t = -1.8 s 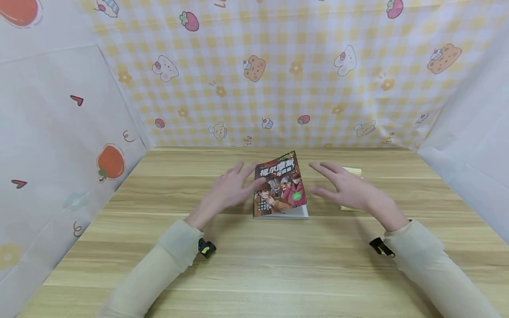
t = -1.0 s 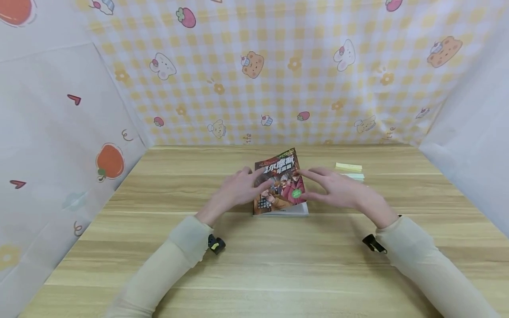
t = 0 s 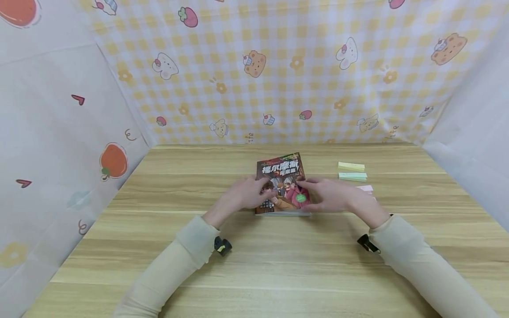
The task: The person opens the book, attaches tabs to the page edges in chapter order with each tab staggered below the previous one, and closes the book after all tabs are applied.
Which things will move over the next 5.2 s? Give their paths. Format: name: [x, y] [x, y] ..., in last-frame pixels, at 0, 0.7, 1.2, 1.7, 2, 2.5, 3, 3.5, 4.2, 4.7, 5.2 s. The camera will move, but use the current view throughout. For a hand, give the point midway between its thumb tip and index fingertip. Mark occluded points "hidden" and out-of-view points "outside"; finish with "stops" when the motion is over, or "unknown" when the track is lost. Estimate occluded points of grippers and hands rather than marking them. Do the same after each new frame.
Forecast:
left hand: [270, 186] [272, 199] [276, 202] [276, 204] [276, 206] [274, 209] [274, 208] [270, 206] [269, 205] [271, 204] [276, 189]
right hand: [298, 196] [299, 202] [298, 201] [299, 200] [299, 197] [298, 195] [298, 190] [299, 178] [295, 176] [293, 172] [282, 175]

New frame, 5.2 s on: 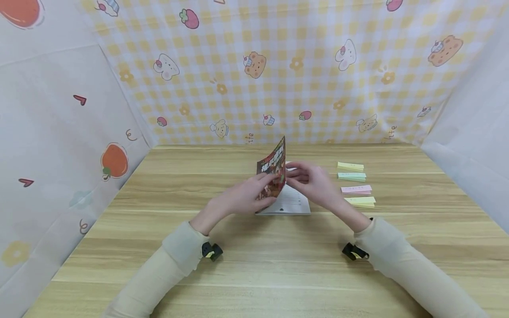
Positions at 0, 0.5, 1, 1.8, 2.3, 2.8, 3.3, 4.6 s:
paperback book with illustrated cover: [281, 185] [279, 184] [278, 184] [275, 182] [270, 181] [267, 182] [261, 183] [260, 186]
left hand: [276, 188] [276, 175] [267, 170] [247, 168] [238, 167] [233, 170] [229, 178] [227, 193]
right hand: [283, 175] [272, 174] [262, 178] [253, 194] [250, 205] [249, 210] [248, 217] [250, 222]

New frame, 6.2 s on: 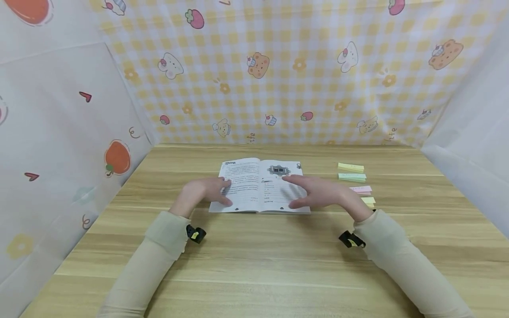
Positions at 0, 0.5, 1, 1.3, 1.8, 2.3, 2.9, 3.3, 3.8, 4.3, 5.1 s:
right hand: [284, 192] [293, 193] [296, 193] [296, 193] [293, 194] [289, 196] [283, 196] unknown

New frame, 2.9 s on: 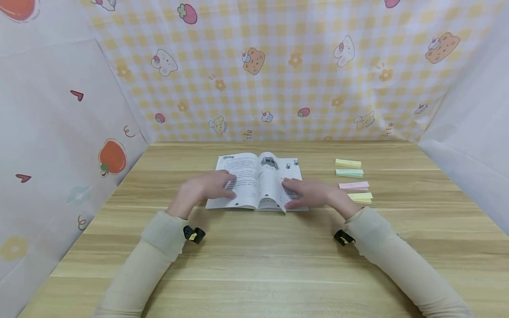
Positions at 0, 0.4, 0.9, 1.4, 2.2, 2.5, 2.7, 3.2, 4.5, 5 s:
left hand: [232, 188] [244, 176] [263, 179] [266, 189] [263, 184] [263, 182] [264, 181] [268, 177] [246, 165] [233, 165]

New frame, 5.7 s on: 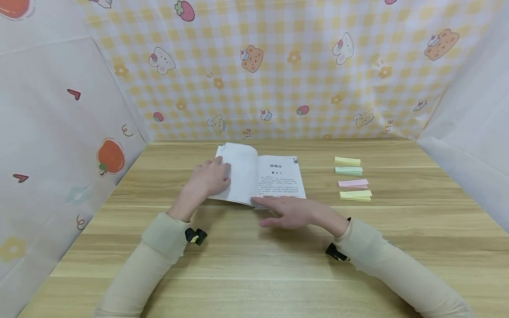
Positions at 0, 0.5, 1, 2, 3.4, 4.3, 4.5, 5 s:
left hand: [225, 172] [230, 179] [230, 183] unknown

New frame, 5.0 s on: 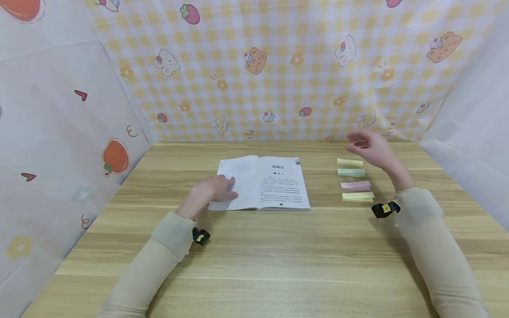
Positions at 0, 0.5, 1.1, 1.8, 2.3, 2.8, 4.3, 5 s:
yellow sticky tab pad: [350, 163] [350, 163] [350, 163] [349, 163] [349, 162] [354, 162] [354, 161] [355, 148]
right hand: [345, 142] [348, 150] [354, 158] [355, 165] [355, 168] [357, 166] [361, 166] [363, 154]

